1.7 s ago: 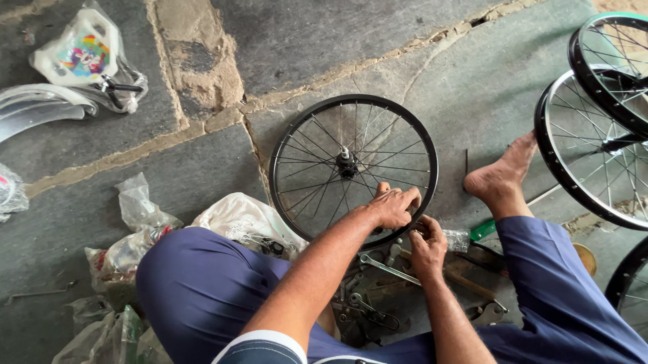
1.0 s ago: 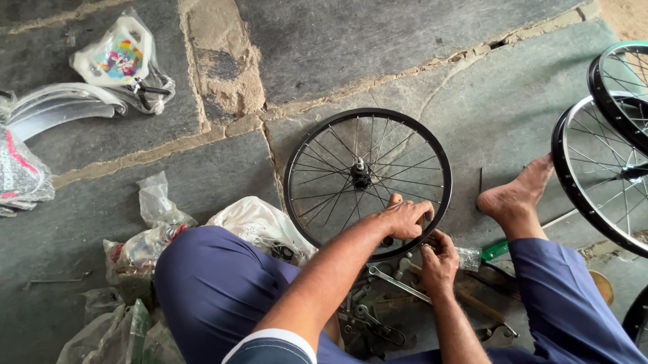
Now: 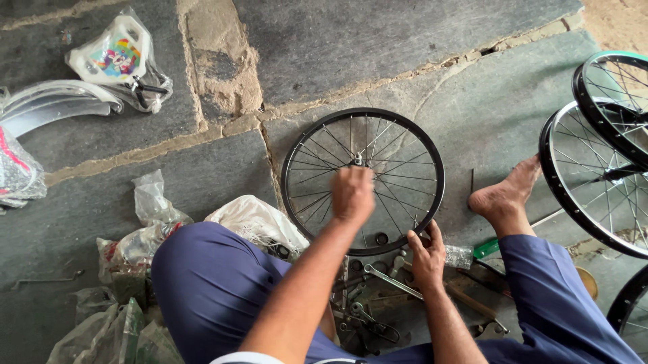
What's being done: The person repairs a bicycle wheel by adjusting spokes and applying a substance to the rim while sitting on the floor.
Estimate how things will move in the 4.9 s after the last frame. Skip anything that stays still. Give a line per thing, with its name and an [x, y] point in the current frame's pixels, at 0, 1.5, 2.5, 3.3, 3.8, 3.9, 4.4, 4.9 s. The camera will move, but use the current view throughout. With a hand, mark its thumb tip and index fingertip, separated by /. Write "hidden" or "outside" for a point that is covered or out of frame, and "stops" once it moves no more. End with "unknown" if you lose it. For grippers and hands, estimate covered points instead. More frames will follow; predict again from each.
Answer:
small black spoked bicycle wheel: [362, 180] [363, 180] [352, 176] stops
left hand: [372, 183]/[369, 180] [375, 213]/[379, 224] [397, 221]/[393, 220] [395, 216]/[388, 218] stops
right hand: [409, 235]/[425, 217] [402, 233]/[426, 218] [433, 265]/[434, 265] [415, 241]/[416, 234] [404, 236]/[413, 236] [405, 237]/[414, 238] [406, 235]/[414, 235] [404, 235]/[411, 230]

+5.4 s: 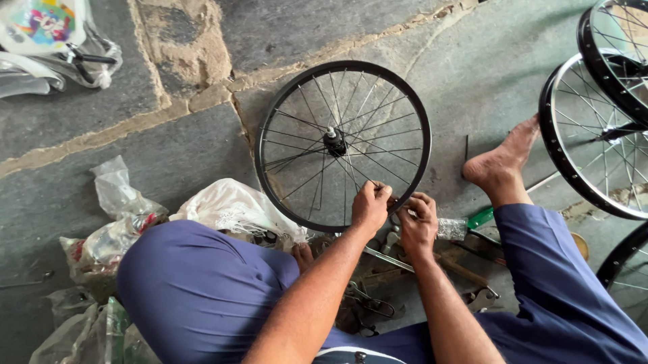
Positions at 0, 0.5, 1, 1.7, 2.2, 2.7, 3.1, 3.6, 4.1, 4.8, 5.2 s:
right hand: [400, 207]/[405, 200] [399, 206]/[405, 199] [441, 216]/[446, 211] [428, 224]/[426, 228] [411, 202]/[410, 199] [418, 205]/[417, 199] [398, 203]/[408, 201] [394, 207]/[401, 206] stops

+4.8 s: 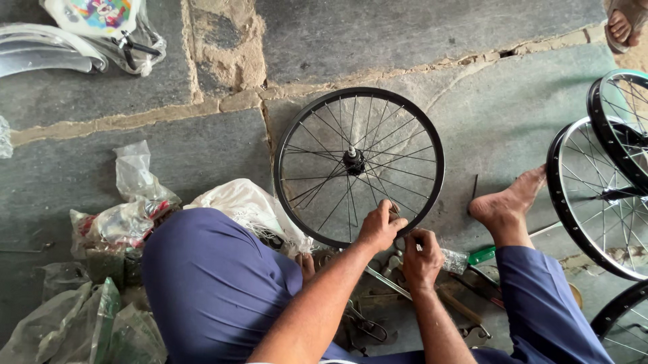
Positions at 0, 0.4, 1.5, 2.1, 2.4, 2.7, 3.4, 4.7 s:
small black spoked bicycle wheel: [358, 167] [358, 167] [359, 168] [368, 171] [367, 174] [368, 171] [372, 174] [358, 163]
left hand: [406, 222]/[395, 212] [408, 219]/[395, 209] [407, 221]/[399, 209] [417, 222]/[404, 211] [360, 184]/[351, 174] [361, 193]/[356, 187] [363, 212]/[356, 192] [408, 212]/[398, 215]
right hand: [409, 234]/[416, 234] [409, 233]/[416, 234] [495, 241]/[457, 231] [425, 232]/[425, 224] [426, 229]/[428, 221] [424, 229]/[426, 220] [427, 232]/[432, 224] [431, 260]/[439, 256]

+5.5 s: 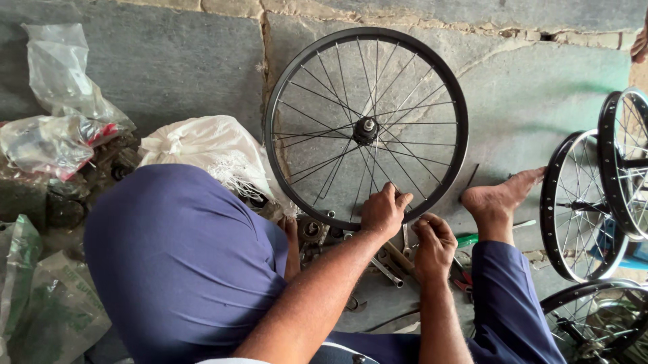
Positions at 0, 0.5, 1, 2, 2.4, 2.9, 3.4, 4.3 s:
small black spoked bicycle wheel: [366, 129] [369, 131] [369, 129] [368, 129] [366, 131] [373, 140] [376, 143] [394, 138]
left hand: [412, 194]/[397, 195] [415, 196]/[400, 201] [413, 195]/[401, 199] [414, 194]/[402, 195] [413, 192]/[398, 193] [422, 201]/[428, 194] [416, 198]/[412, 191] [404, 185]/[401, 164]
right hand: [424, 222]/[423, 217] [418, 219]/[433, 219] [417, 219]/[431, 220] [416, 217]/[429, 219] [415, 213]/[418, 207] [412, 207]/[419, 203] [417, 205]/[419, 202] [412, 200]/[419, 196]

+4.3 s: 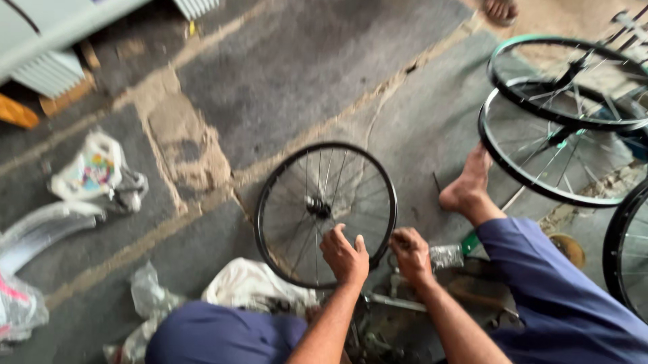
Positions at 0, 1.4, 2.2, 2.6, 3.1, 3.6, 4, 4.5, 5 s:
left hand: [360, 238]/[343, 226] [374, 247]/[374, 249] [375, 249]/[374, 249] [374, 244]/[373, 243] [376, 244]/[376, 241] [373, 241]/[371, 245] [376, 242]/[374, 242] [357, 252]/[339, 251] [364, 257]/[362, 263]
right hand: [391, 241]/[394, 235] [424, 263]/[426, 257] [415, 268]/[415, 264] [394, 250]/[389, 247] [396, 251]/[391, 248] [393, 249]/[388, 246] [394, 250]/[390, 246] stops

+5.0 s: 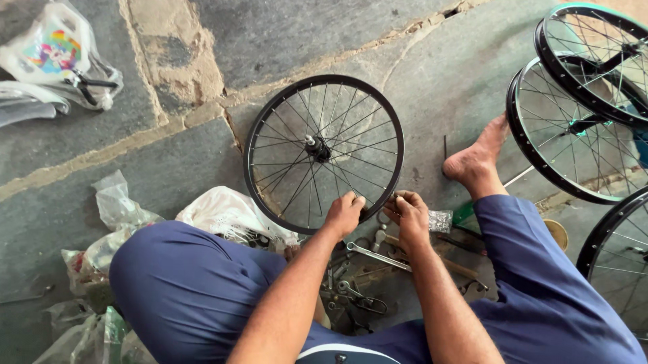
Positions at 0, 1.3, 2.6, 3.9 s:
left hand: [363, 198]/[358, 203] [373, 194]/[365, 190] [377, 196]/[367, 190] [383, 197]/[375, 188]
right hand: [400, 198]/[396, 195] [382, 209]/[391, 205] [382, 211]/[385, 204] [425, 225]/[423, 224]

